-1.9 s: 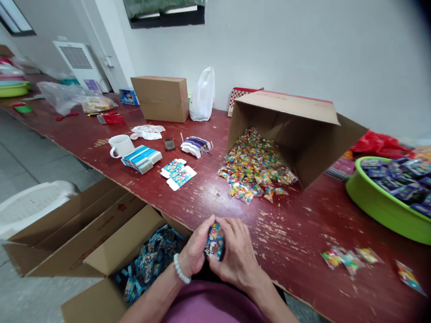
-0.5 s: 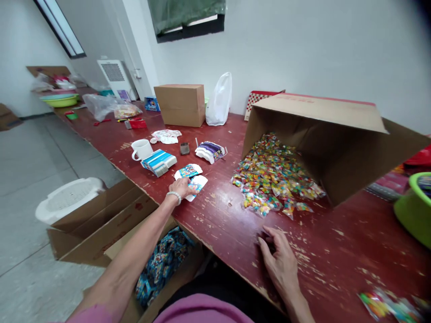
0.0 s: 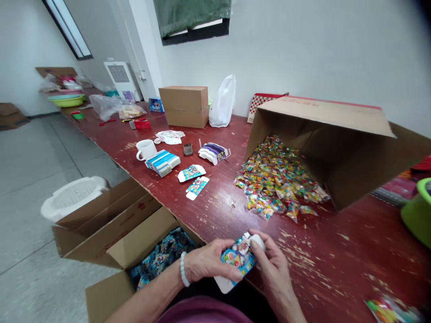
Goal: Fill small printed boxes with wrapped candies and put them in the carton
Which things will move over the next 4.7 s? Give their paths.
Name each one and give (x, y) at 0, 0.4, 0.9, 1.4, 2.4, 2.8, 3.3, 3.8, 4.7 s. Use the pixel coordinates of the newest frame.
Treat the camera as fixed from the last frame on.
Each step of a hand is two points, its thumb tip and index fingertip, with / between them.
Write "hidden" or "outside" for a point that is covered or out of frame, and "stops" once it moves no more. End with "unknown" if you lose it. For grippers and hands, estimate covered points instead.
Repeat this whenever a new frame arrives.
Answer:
small blue printed box: (238, 258) (243, 274) (239, 262) (245, 255) (236, 273) (234, 274) (235, 269) (231, 272) (196, 299)
left hand: (245, 282)/(246, 264) (245, 310)/(256, 312) (257, 273)/(259, 274) (245, 257)/(238, 229) (241, 251)/(238, 254) (236, 242)/(249, 252) (233, 236)/(251, 242) (238, 237)/(251, 242) (192, 308)/(201, 296)
right hand: (252, 240)/(248, 233) (251, 252)/(246, 232) (249, 256)/(239, 250) (254, 247)/(259, 232) (250, 249)/(252, 237) (249, 252)/(246, 253) (244, 249)/(243, 254) (243, 262)/(237, 261) (275, 213)/(275, 211)

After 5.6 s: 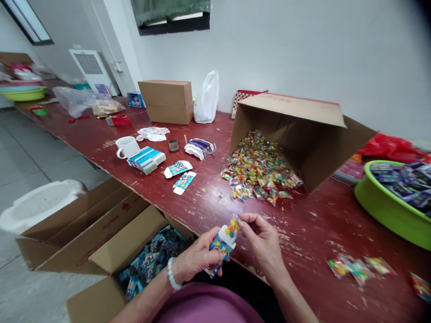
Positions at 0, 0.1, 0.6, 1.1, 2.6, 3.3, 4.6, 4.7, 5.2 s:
small blue printed box: (220, 250) (219, 247) (213, 248) (211, 248) (205, 252) (201, 246) hidden hidden hidden
small blue printed box: (184, 182) (184, 182) (184, 182) (184, 182) (184, 182) (184, 182) (204, 206) (206, 209) (214, 254)
wrapped colorful candy: (233, 227) (227, 235) hidden hidden hidden hidden hidden hidden hidden
left hand: (226, 261)/(231, 243) (228, 256)/(232, 239) (216, 221)/(224, 227) (214, 223)/(220, 220) (214, 228)/(227, 227) (204, 220)/(213, 217) unknown
right hand: (238, 221)/(239, 221) (233, 227)/(232, 228) (227, 236)/(223, 238) (220, 234)/(220, 234) (213, 233)/(214, 241) (207, 254)/(200, 221) (227, 222)/(226, 215) (228, 221)/(230, 212) (228, 229)/(224, 222)

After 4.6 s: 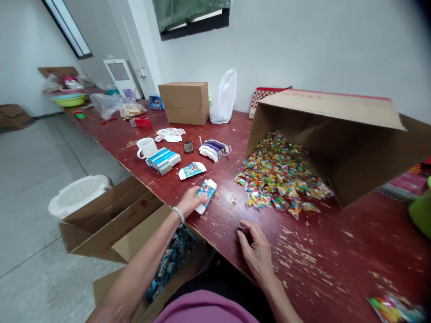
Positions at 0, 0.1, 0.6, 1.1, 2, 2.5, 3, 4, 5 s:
small blue printed box: (217, 213) (219, 216) (229, 277) (231, 272) (234, 258) (235, 269) (226, 279) (223, 275) (221, 274)
right hand: (242, 232)/(240, 223) (243, 232)/(245, 221) (243, 245)/(238, 235) (239, 253)/(237, 232) (242, 246)/(245, 228) (241, 249)/(238, 241) (239, 250)/(237, 257) (238, 247)/(238, 244) (235, 249)/(234, 256)

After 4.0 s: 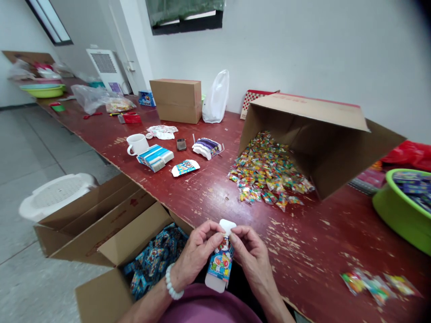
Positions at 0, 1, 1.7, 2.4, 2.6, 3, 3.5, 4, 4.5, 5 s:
left hand: (226, 235)/(225, 237) (226, 237)/(224, 236) (222, 240)/(219, 244) (225, 246)/(223, 245) (226, 244)/(225, 242) (228, 241)/(224, 228) (219, 226)/(229, 230) (220, 225)/(237, 232) (225, 227)/(240, 232) (216, 229)/(226, 231)
right hand: (232, 236)/(232, 234) (230, 239)/(228, 245) (225, 242)/(225, 249) (228, 246)/(227, 251) (230, 242)/(230, 246) (232, 239)/(235, 227) (234, 240)/(233, 244) (228, 240)/(226, 243) (231, 243)/(226, 248) (247, 200)/(247, 190)

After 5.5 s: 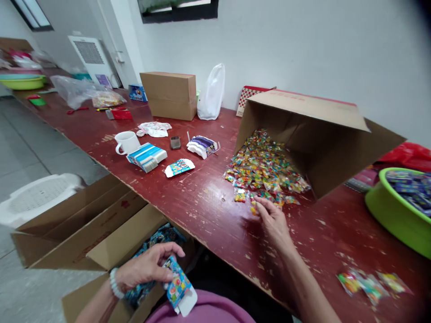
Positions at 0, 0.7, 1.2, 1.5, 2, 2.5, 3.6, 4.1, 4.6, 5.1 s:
small blue printed box: (177, 284) (210, 258) (217, 255) (210, 259) (207, 259) (209, 257) (209, 253) (202, 266) (197, 260) (196, 261)
wrapped colorful candy: (255, 207) (226, 239) (222, 242) hidden hidden hidden hidden hidden hidden hidden
left hand: (176, 280)/(183, 259) (214, 272)/(219, 246) (223, 273)/(230, 246) (212, 233)/(225, 237) (212, 233)/(217, 236) (210, 230)/(219, 244) (219, 252)/(215, 256) (207, 237)/(208, 255) (197, 231)/(200, 240) (191, 230)/(205, 239)
right hand: (256, 202)/(253, 199) (229, 234)/(230, 233) (227, 235)/(226, 239) (229, 244)/(223, 238) (222, 250)/(216, 249) (223, 241)/(220, 244) (217, 243)/(216, 245) (214, 253)/(210, 260) (198, 272)/(202, 238) (199, 264)/(195, 236)

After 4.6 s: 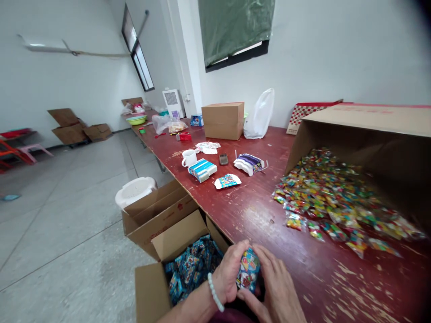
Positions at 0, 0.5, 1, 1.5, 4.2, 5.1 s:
small blue printed box: (248, 268) (246, 269) (206, 238) hidden hidden hidden
small blue printed box: (228, 181) (228, 181) (228, 181) (231, 179) hidden (261, 237)
left hand: (248, 240)/(250, 250) (243, 236)/(256, 250) (213, 233)/(213, 233) (235, 183)/(229, 173) unknown
right hand: (247, 283)/(253, 248) (248, 276)/(246, 244) (272, 248)/(278, 227) (299, 238)/(307, 226) unknown

